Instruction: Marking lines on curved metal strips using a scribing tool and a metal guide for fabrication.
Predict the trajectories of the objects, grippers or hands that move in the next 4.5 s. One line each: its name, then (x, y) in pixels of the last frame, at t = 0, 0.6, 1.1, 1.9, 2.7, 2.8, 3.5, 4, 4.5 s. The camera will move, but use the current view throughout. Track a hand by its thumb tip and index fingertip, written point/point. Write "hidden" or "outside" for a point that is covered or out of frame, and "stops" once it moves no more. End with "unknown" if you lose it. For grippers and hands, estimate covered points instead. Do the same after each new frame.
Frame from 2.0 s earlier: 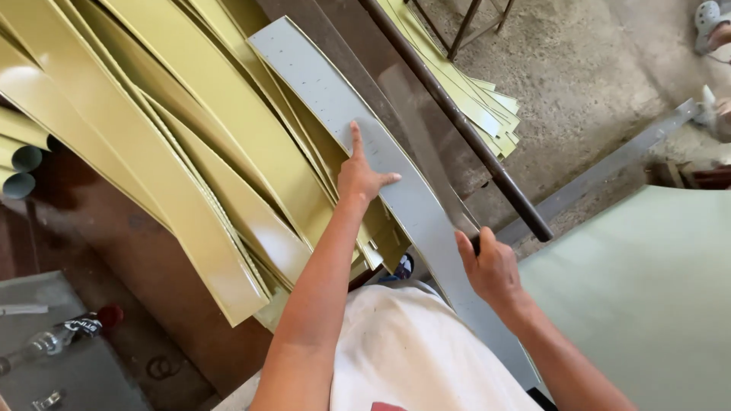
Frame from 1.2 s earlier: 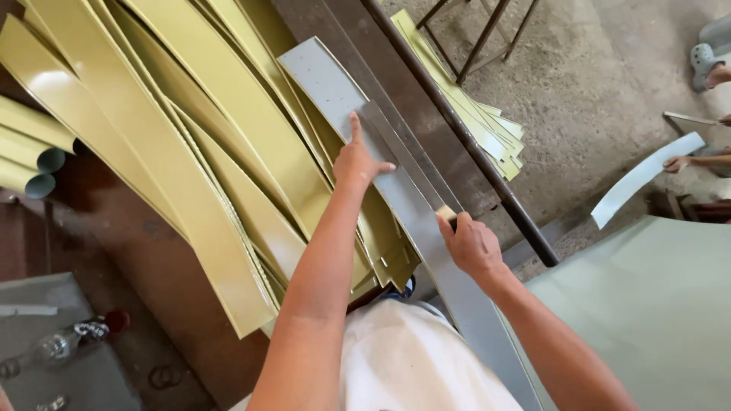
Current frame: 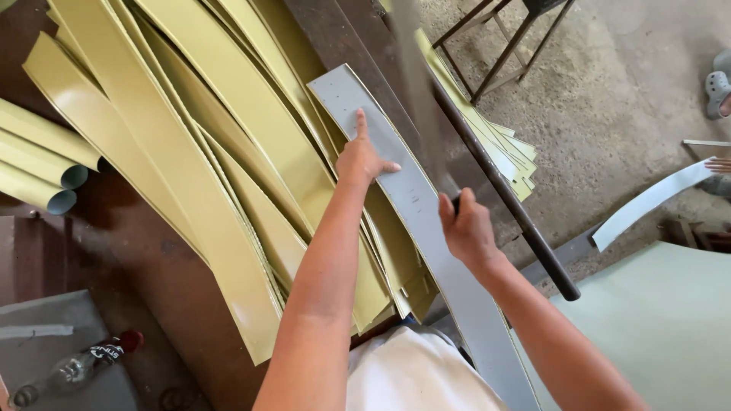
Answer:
curved yellow and grey metal strip: (434, 242) (432, 232) (437, 239) (442, 264) (542, 226) (518, 192) hidden hidden hidden
curved yellow and grey metal strip: (162, 148) (162, 148) (162, 148) (162, 148) (162, 148) (162, 148) (162, 148) (149, 151) (190, 156)
flat metal bar tool with black handle: (428, 131) (408, 111) (419, 140) (479, 221) (488, 223) (488, 223) (488, 223) (464, 208) (490, 220)
left hand: (396, 171)/(351, 108) (398, 170)/(353, 108) (400, 171)/(355, 107) (384, 181)/(335, 131) (492, 128)/(443, 89) (498, 159)/(474, 122) (347, 327)/(335, 330) (263, 288)/(187, 299) (306, 309)/(248, 299)
right hand: (440, 196)/(458, 210) (415, 154)/(438, 167) (435, 175)/(455, 190) (482, 244)/(492, 258) (601, 302)/(597, 295) (603, 271)/(601, 268) (503, 184)/(502, 184) (462, 228)/(473, 223) (489, 245)/(492, 242)

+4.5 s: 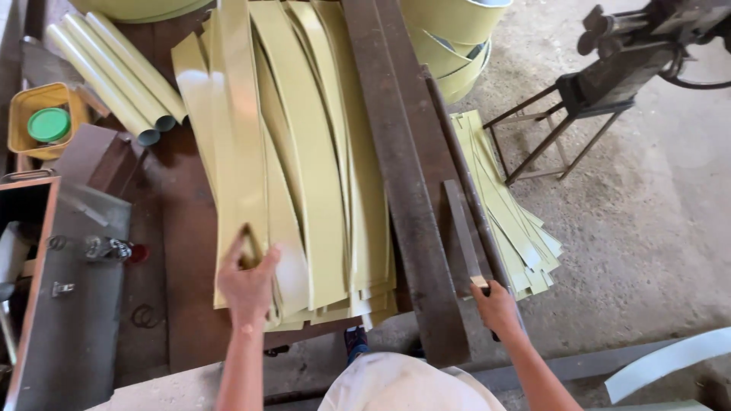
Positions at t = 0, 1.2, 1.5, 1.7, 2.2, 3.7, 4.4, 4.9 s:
curved yellow and grey metal strip: (241, 114) (399, 132) (403, 131) (401, 129) (401, 124) (400, 126) (400, 134) (401, 136)
flat metal bar tool with black handle: (469, 253) (487, 279) (490, 278) (527, 255) (484, 287) (470, 312) (472, 297) (509, 298)
left hand: (278, 250)/(243, 229) (427, 210)/(393, 196) (425, 212)/(416, 191) (422, 211)/(414, 189) (421, 210)/(411, 189) (427, 220)/(421, 197) stops
right hand: (473, 287)/(480, 288) (495, 319)/(503, 319) (503, 316)/(507, 336) (531, 303)/(531, 329) (505, 335)/(510, 359) (501, 343)/(499, 369) (481, 347)/(495, 373) (499, 335)/(497, 360)

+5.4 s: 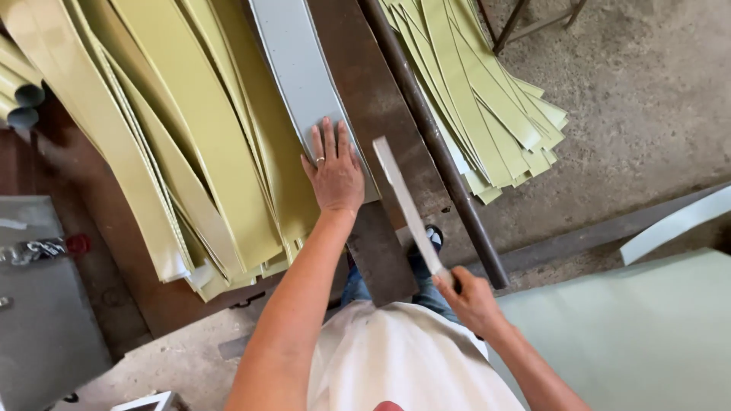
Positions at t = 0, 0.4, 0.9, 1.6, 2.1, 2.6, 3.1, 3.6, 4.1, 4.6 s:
curved yellow and grey metal strip: (289, 43) (287, 32) (277, 23) (275, 20) (278, 27) (280, 31) (280, 33) (275, 44) (288, 56) (291, 57)
flat metal bar tool with black handle: (420, 234) (505, 232) (441, 225) (418, 205) (459, 154) (375, 178) (441, 139) (436, 169) (431, 160) (400, 175)
left hand: (351, 149)/(341, 122) (342, 131)/(331, 99) (341, 130)/(330, 99) (338, 125)/(327, 95) (328, 98)/(317, 65) (329, 100)/(319, 67) (331, 102)/(320, 72) (321, 94)/(309, 65) stops
right hand: (437, 281)/(449, 296) (507, 235)/(495, 264) (467, 218)/(451, 255) (436, 214)/(431, 253) (457, 213)/(445, 242) (403, 225)/(412, 253) (437, 195)/(434, 226) (453, 224)/(452, 231) (430, 191)/(434, 223) (406, 195)/(410, 215)

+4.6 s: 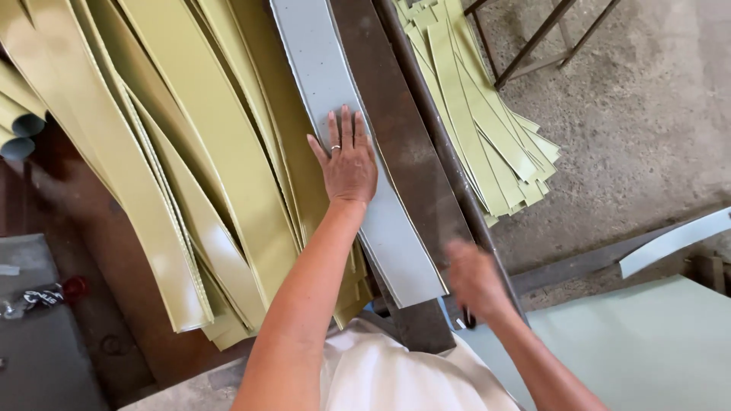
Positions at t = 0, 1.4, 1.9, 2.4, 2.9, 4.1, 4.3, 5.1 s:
curved yellow and grey metal strip: (336, 110) (356, 179) (360, 176) (362, 188) (364, 199) (369, 203) (370, 207) (377, 212)
flat metal bar tool with black handle: (448, 228) (532, 313) (456, 338) (537, 291) (539, 306) (435, 271) (486, 278) (458, 274)
left hand: (366, 142)/(356, 113) (400, 231)/(391, 202) (402, 230)/(392, 199) (401, 233)/(392, 202) (377, 187)/(369, 159) (377, 184)/(368, 155) (378, 185)/(367, 156) (368, 146)/(357, 114)
right hand: (458, 251)/(458, 267) (534, 373)/(525, 398) (479, 377)/(488, 407) (538, 332)/(523, 365) (547, 331)/(524, 344) (454, 313)/(455, 341) (490, 301)/(480, 322) (476, 305)/(480, 328)

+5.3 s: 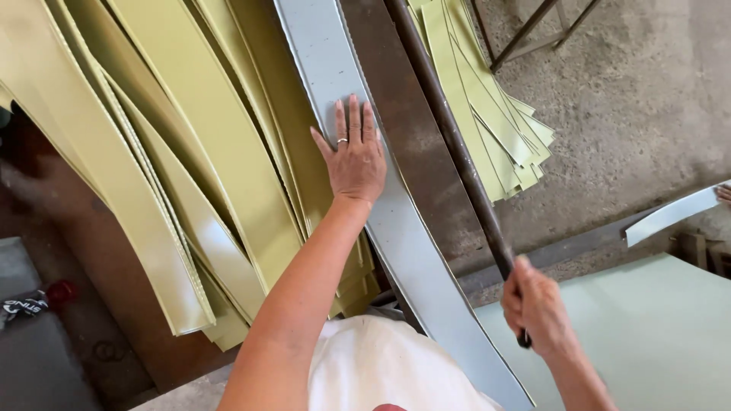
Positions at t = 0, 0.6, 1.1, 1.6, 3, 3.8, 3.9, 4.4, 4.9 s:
curved yellow and grey metal strip: (386, 203) (392, 224) (420, 265) (421, 268) (419, 262) (416, 257) (415, 254) (416, 251) (418, 258)
flat metal bar tool with black handle: (503, 240) (447, 233) (527, 296) (537, 291) (489, 254) (454, 247) (442, 241) (508, 177) (423, 214)
left hand: (376, 136)/(366, 103) (375, 139)/(364, 111) (389, 167)/(377, 136) (394, 177)/(387, 144) (396, 174)/(384, 144) (379, 138)/(369, 108) (381, 138)/(369, 106) (378, 137)/(368, 105) (373, 135)/(368, 107)
right hand: (525, 261)/(516, 297) (459, 287)/(479, 306) (500, 349)/(518, 371) (538, 349)/(546, 363) (513, 290)/(511, 326) (465, 282)/(469, 304) (465, 283)/(474, 308) (506, 231)/(493, 260) (442, 253)/(449, 271)

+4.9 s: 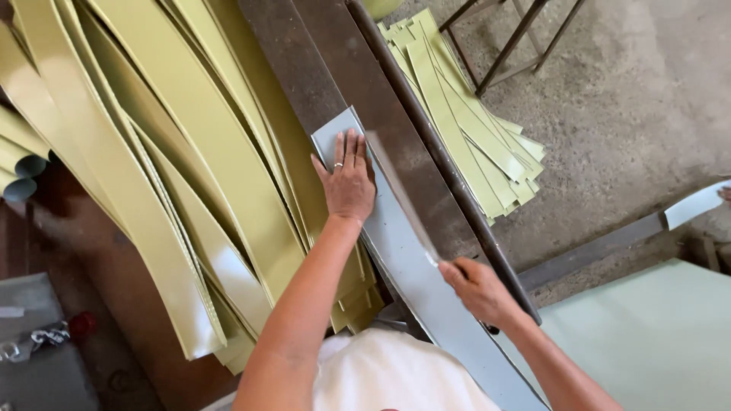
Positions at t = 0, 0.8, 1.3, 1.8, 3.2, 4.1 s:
curved yellow and grey metal strip: (420, 274) (414, 264) (415, 265) (416, 269) (349, 168) (335, 150)
flat metal bar tool with black handle: (420, 231) (413, 215) (454, 159) (413, 213) (458, 240) (456, 294)
left hand: (367, 161)/(360, 136) (362, 153)/(352, 125) (362, 152)/(351, 126) (363, 151)/(351, 124) (388, 253)/(382, 254) (371, 221)/(362, 237)
right hand: (442, 266)/(452, 284) (437, 244)/(435, 264) (460, 196)/(451, 215) (434, 246)/(437, 263) (468, 287)/(476, 283) (477, 341)/(492, 353)

